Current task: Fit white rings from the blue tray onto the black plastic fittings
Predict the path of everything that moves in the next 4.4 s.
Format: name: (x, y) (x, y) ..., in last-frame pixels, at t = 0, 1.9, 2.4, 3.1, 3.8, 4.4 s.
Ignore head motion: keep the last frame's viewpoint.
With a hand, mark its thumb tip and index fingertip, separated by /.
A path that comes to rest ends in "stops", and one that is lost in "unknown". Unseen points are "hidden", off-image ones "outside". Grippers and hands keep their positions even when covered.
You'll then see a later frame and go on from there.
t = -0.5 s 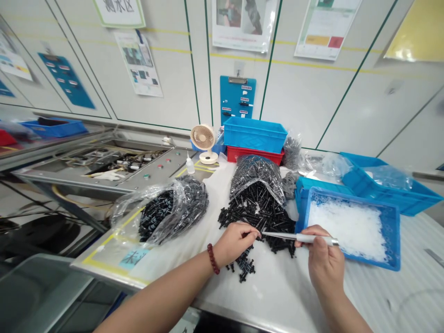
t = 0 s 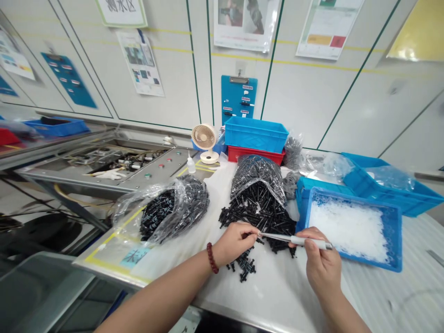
white and silver pen-like tool: (300, 240) hidden (295, 238) (273, 247) (269, 250) (269, 252)
black plastic fitting: (254, 235) hidden (260, 229) (264, 240) (262, 246) (260, 246)

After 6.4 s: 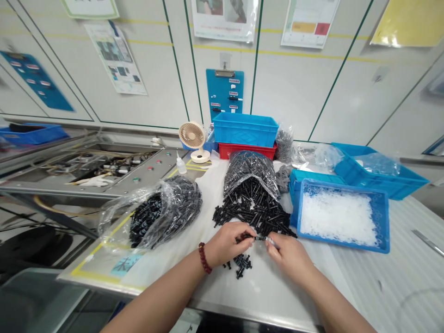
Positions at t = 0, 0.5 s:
left hand: (251, 241)/(255, 240) (237, 220)/(240, 217)
right hand: (267, 241)/(272, 252) (265, 236)/(263, 243)

